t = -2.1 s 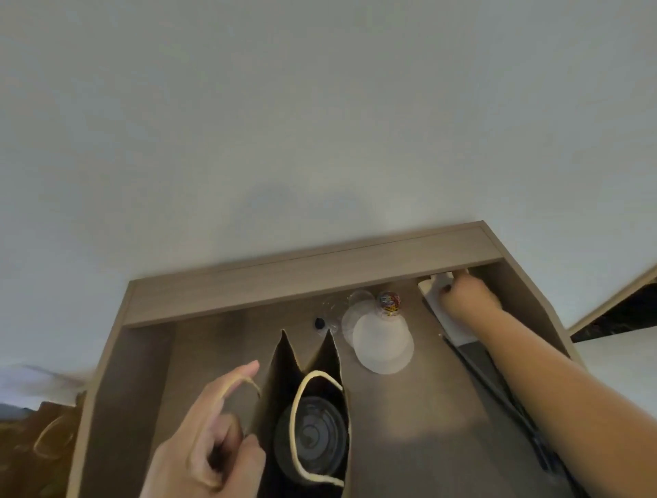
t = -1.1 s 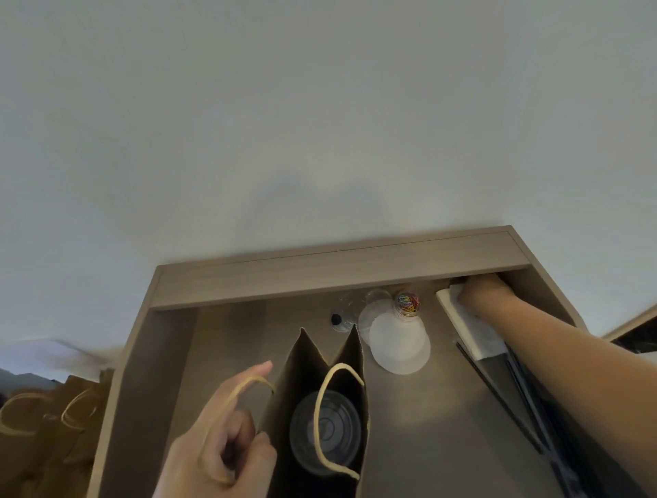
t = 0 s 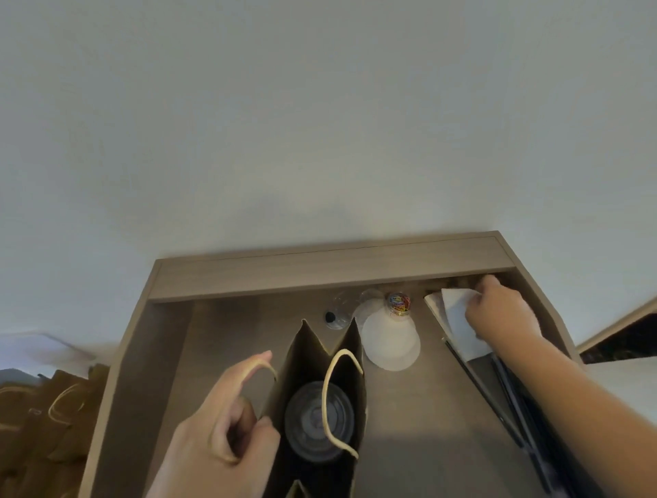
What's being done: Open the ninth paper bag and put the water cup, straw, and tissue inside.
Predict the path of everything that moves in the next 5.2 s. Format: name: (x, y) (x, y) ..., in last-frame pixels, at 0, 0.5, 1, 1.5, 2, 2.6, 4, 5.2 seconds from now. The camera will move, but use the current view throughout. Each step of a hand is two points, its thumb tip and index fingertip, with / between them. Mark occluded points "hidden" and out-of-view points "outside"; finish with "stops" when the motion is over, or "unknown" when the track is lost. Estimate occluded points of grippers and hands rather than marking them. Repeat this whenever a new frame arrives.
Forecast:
brown paper bag with twine handles: (316, 413) outside (295, 456) (282, 468) (341, 428) (342, 426) (348, 426) (343, 430)
white tissue: (466, 322) (416, 353) (318, 411) (283, 428) (317, 432) (337, 409) hidden hidden
left hand: (269, 434)/(281, 362) (258, 436)/(244, 368) (248, 408)/(226, 341) (265, 431)/(238, 360) (251, 361)/(277, 323) (254, 423)/(278, 393) (313, 408)/(308, 369) (310, 466)/(299, 403)

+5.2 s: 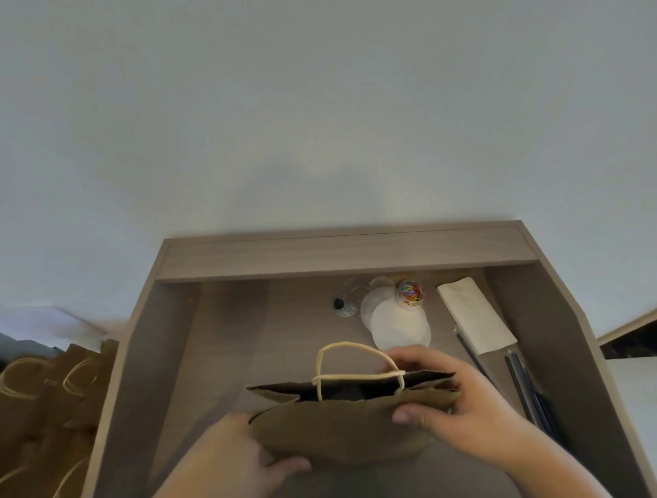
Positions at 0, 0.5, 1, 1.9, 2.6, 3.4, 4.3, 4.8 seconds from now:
brown paper bag with twine handles: (351, 421) (354, 419) (351, 418) (347, 425) (336, 438) (334, 435) (349, 447) (353, 449)
left hand: (316, 455)/(306, 390) (298, 436)/(284, 412) (316, 431)/(302, 356) (290, 405)/(299, 391) (300, 441)/(294, 421) (288, 440)/(289, 413) (312, 434)/(322, 410) (315, 447)/(323, 414)
right hand: (392, 415)/(382, 352) (392, 402)/(393, 386) (390, 390)/(388, 382) (412, 378)/(382, 370) (379, 477)/(371, 405) (368, 449)/(361, 405) (419, 320)/(404, 325) (411, 291)/(412, 297)

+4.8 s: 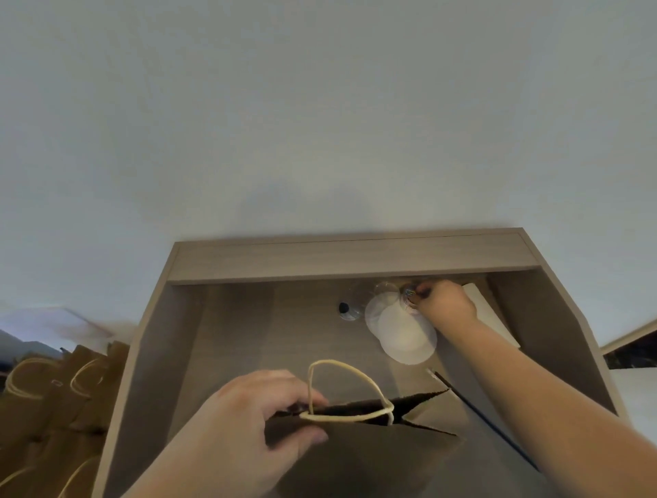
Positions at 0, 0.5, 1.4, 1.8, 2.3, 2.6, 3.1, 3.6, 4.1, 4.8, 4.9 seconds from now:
brown paper bag with twine handles: (361, 447) (362, 445) (365, 452) (355, 466) stops
yellow paper clip: hidden hidden hidden (374, 342) (357, 355) (357, 356) hidden hidden hidden hidden hidden
left hand: (327, 440)/(334, 410) (328, 434)/(335, 411) (326, 453)/(335, 405) (293, 342)/(318, 342) (356, 361)/(355, 365) (352, 356)/(355, 365) (297, 494)/(327, 382) (353, 426)/(347, 415) (354, 423)/(343, 426) (358, 435)/(349, 426) (356, 430)/(349, 426)
right hand: (416, 296)/(416, 302) (415, 301)/(409, 300) (431, 310)/(431, 313) (373, 327)/(372, 337) (362, 342)/(363, 346) (363, 348)/(358, 346) (360, 365)/(360, 371) (345, 405)/(357, 413) (347, 404)/(350, 414) (352, 414)/(365, 428) (349, 418)/(362, 430)

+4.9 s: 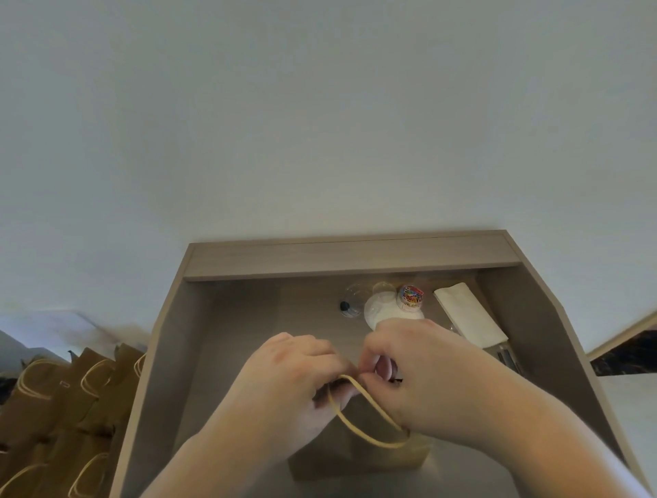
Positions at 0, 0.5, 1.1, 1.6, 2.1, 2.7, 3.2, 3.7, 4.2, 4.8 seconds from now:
brown paper bag with twine handles: (359, 431) (357, 434) (358, 436) (356, 434) (357, 415) (361, 414) (402, 442) outside hidden outside
yellow paper clip: hidden hidden hidden hidden hidden (362, 367) (398, 398) outside hidden hidden
left hand: (361, 386)/(355, 386) (356, 385)/(353, 388) (363, 385)/(353, 391) (351, 393)/(339, 382) (337, 375)/(331, 367) (312, 380)/(319, 363) (320, 419)/(325, 403) unknown
right hand: (356, 374)/(367, 383) (354, 378)/(361, 381) (359, 371)/(364, 377) (352, 372)/(353, 376) (404, 316)/(381, 332) (411, 380)/(408, 377) (469, 404)/(416, 359) unknown

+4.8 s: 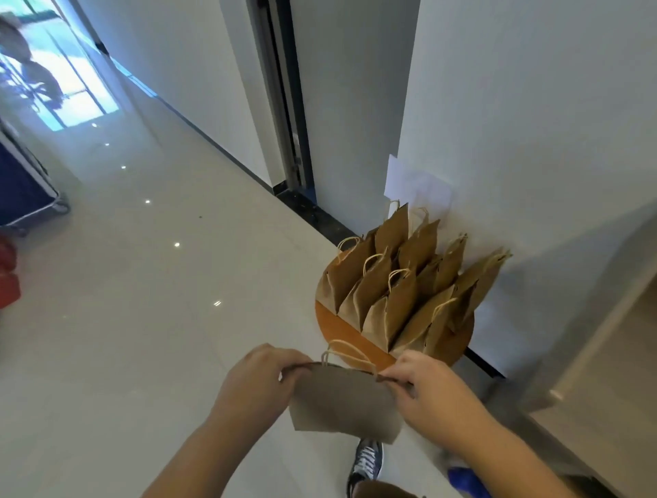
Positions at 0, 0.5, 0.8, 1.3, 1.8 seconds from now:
brown paper bag with twine handles: (344, 398) (352, 317) (356, 312) (356, 321) (362, 319)
left hand: (302, 363)/(316, 356) (331, 296)/(335, 304) (339, 295)/(344, 299) (342, 291)/(346, 293) (348, 288)/(353, 289)
right hand: (382, 380)/(371, 373) (376, 321)/(371, 317) (379, 333)/(381, 321) (335, 342)/(344, 334) (339, 338)/(353, 338)

